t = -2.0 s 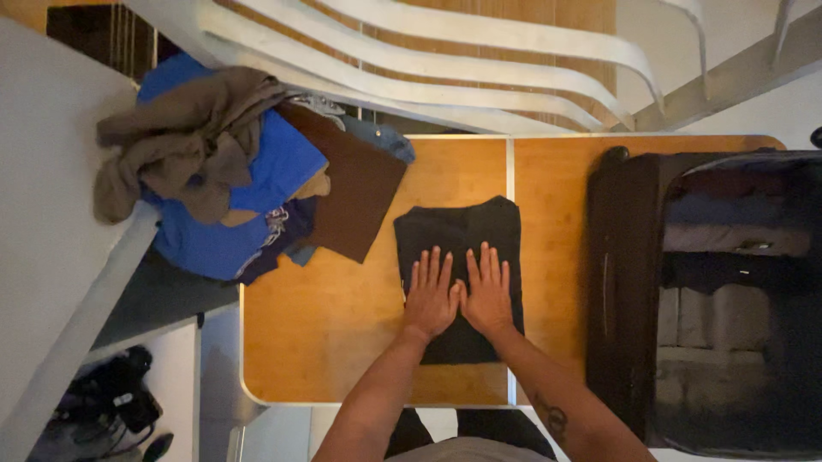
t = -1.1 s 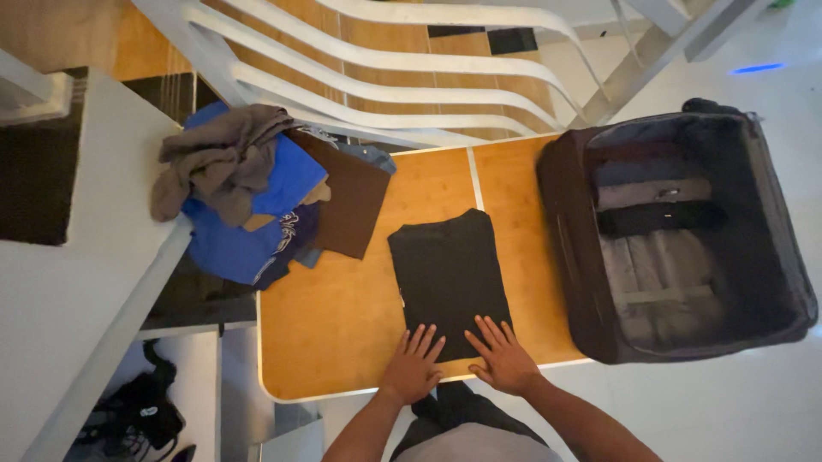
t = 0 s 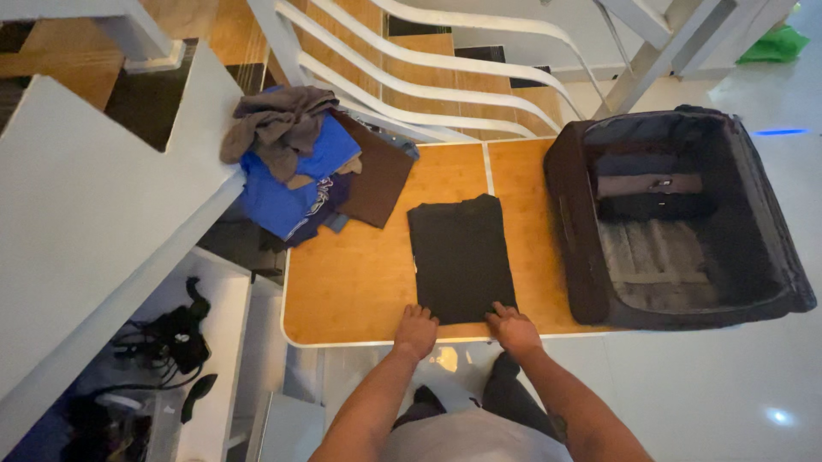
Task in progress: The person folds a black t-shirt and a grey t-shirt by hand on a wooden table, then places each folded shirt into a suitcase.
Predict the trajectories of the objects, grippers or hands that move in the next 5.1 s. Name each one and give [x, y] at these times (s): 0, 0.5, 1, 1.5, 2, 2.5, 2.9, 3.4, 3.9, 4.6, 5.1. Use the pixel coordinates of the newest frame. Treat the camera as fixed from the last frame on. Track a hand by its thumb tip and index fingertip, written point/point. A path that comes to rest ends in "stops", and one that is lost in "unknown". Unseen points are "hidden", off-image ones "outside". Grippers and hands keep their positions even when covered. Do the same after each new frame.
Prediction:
left hand: [429, 330]/[430, 326] [435, 324]/[434, 324] [441, 322]/[435, 318] [441, 312]/[437, 303] [448, 314]/[450, 311] [450, 311]/[451, 308] [444, 306]/[446, 301] [444, 300]/[447, 298] [445, 307]/[446, 301] [440, 293]/[443, 287] [447, 302]/[448, 296]
right hand: [495, 328]/[489, 315] [494, 318]/[496, 318] [490, 310]/[496, 309] [485, 322]/[480, 312] [480, 317]/[474, 310] [480, 306]/[475, 301] [485, 308]/[483, 297] [493, 298]/[488, 289] [484, 304]/[485, 290] [485, 293]/[481, 283] [481, 302]/[478, 283]

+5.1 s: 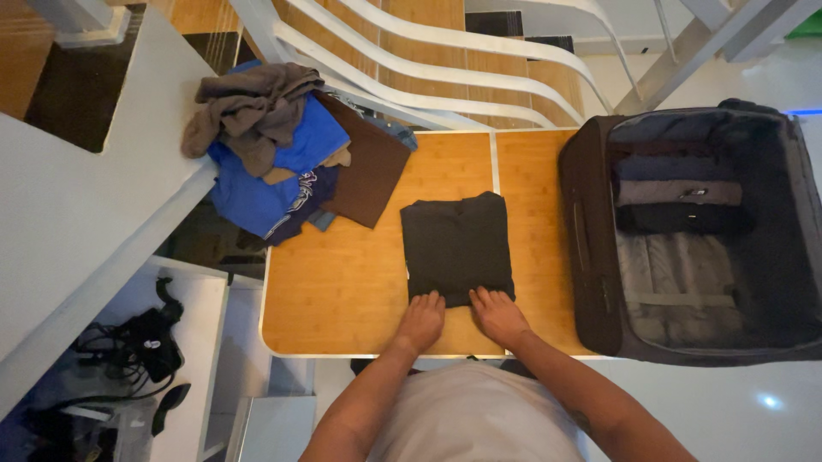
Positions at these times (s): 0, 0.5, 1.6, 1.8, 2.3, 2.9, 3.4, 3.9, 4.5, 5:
black t-shirt: [457, 252] [454, 262] [451, 269] [454, 266] [452, 262] [451, 258] [451, 256] [450, 253] [450, 249] [452, 245]
left hand: [438, 312]/[440, 305] [437, 318]/[436, 314] [450, 319]/[451, 316] [450, 313]/[452, 311] [451, 319]/[449, 300] [437, 301]/[433, 294] [437, 292]/[434, 280] [443, 293]/[445, 282] [438, 282]/[441, 275] [442, 273]/[443, 265]
right hand: [476, 313]/[473, 292] [475, 319]/[475, 304] [470, 311]/[474, 300] [467, 327]/[469, 310] [462, 306]/[463, 295] [461, 308]/[461, 290] [469, 299]/[466, 278] [470, 293]/[466, 274] [467, 287]/[460, 271] [467, 278]/[460, 256]

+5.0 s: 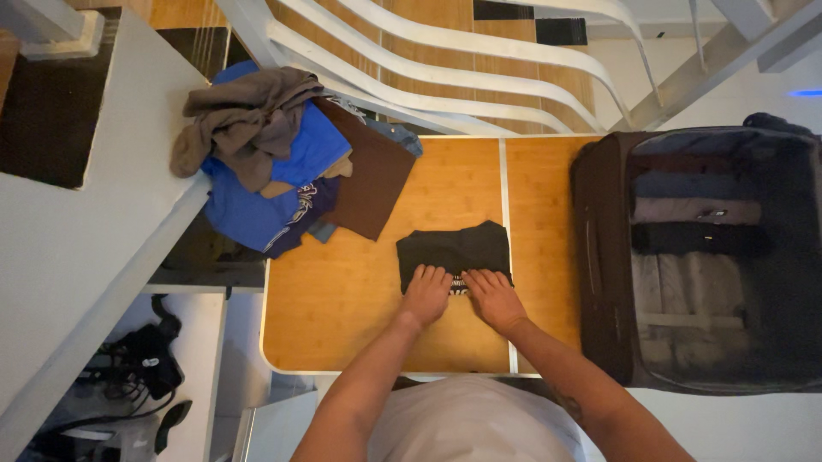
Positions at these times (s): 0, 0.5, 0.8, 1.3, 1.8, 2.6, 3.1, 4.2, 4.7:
black t-shirt: [455, 261] [454, 256] [453, 254] [452, 258] [446, 262] [439, 283] [437, 279] [456, 264] [611, 243]
left hand: [444, 289]/[446, 281] [446, 286]/[445, 276] [440, 282]/[449, 263] [435, 282]/[439, 275] [430, 283]/[439, 267] [426, 302]/[427, 282] [417, 292]/[424, 266] [416, 274]/[419, 246] [555, 257]/[555, 221]
right hand: [471, 295]/[464, 273] [469, 289]/[466, 272] [472, 283]/[462, 266] [465, 294]/[459, 273] [464, 286]/[453, 267] [459, 298]/[448, 278] [454, 281]/[451, 258] [490, 274]/[487, 252] [686, 235]/[672, 235]

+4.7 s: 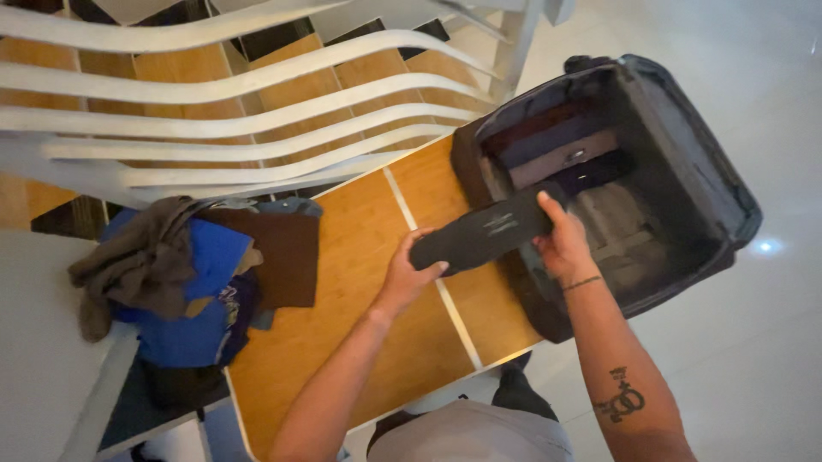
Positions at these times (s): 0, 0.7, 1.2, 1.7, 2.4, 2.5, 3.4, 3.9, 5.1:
black t-shirt: [488, 231] [584, 217] [570, 215] [566, 211] [565, 210] [564, 212] [575, 201] stops
grey t-shirt: [139, 264] [139, 264] [139, 264] [139, 264] [139, 264] [139, 264] [139, 264] [139, 264] [93, 277]
left hand: [445, 267]/[432, 234] [558, 238]/[540, 221] [537, 236]/[519, 223] [535, 229]/[515, 216] [534, 223]/[516, 213] [533, 225]/[517, 218] [549, 243]/[538, 226] [386, 350]/[380, 337] [70, 347]/[67, 350]
right hand: [543, 197]/[537, 199] [628, 200]/[622, 199] [607, 195]/[603, 200] [605, 188]/[601, 195] [607, 187]/[613, 200] [608, 186]/[602, 199] [605, 201]/[616, 205] [521, 239]/[550, 211] [231, 327]/[232, 316]

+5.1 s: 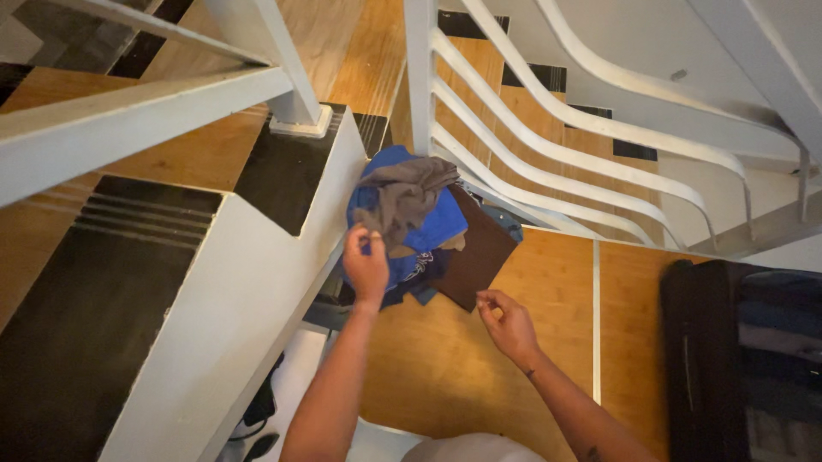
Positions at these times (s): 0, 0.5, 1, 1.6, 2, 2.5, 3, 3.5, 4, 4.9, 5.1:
grey t-shirt: [402, 195] [437, 351] [510, 413] [594, 437] outside outside outside outside outside outside [618, 435]
left hand: [372, 234]/[366, 234] [467, 318]/[467, 314] [514, 372]/[508, 358] [573, 407]/[568, 397] outside outside outside outside outside [565, 429]/[564, 413] [522, 360]/[526, 351]
right hand: [480, 303]/[481, 294] [479, 326]/[457, 289] [543, 379]/[520, 369] outside outside outside outside outside outside outside [770, 369]/[784, 367]

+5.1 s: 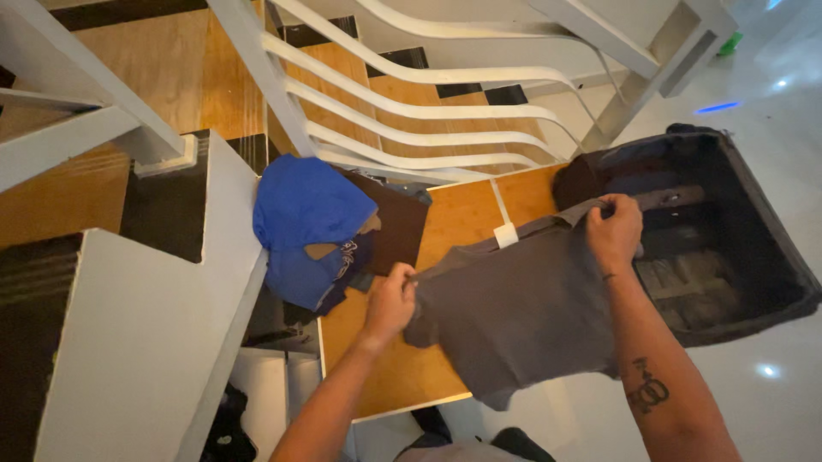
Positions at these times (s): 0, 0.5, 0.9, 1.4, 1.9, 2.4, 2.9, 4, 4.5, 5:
grey t-shirt: [520, 314] [482, 286] [479, 277] [479, 272] [488, 270] [512, 293] [585, 326] outside [556, 425] [499, 317]
left hand: [411, 281]/[411, 272] [389, 223]/[383, 219] [393, 205]/[388, 202] [391, 209]/[394, 202] [444, 213]/[438, 205] [490, 245]/[494, 222] [510, 266]/[518, 248] outside [449, 334]/[459, 322] [410, 259]/[409, 256]
right hand: [597, 207]/[605, 201] [539, 186]/[547, 182] [527, 181]/[534, 180] [518, 185]/[525, 181] [487, 192]/[494, 207] [531, 241]/[517, 230] [680, 261]/[667, 246] outside [683, 316]/[690, 312] [567, 230]/[573, 229]

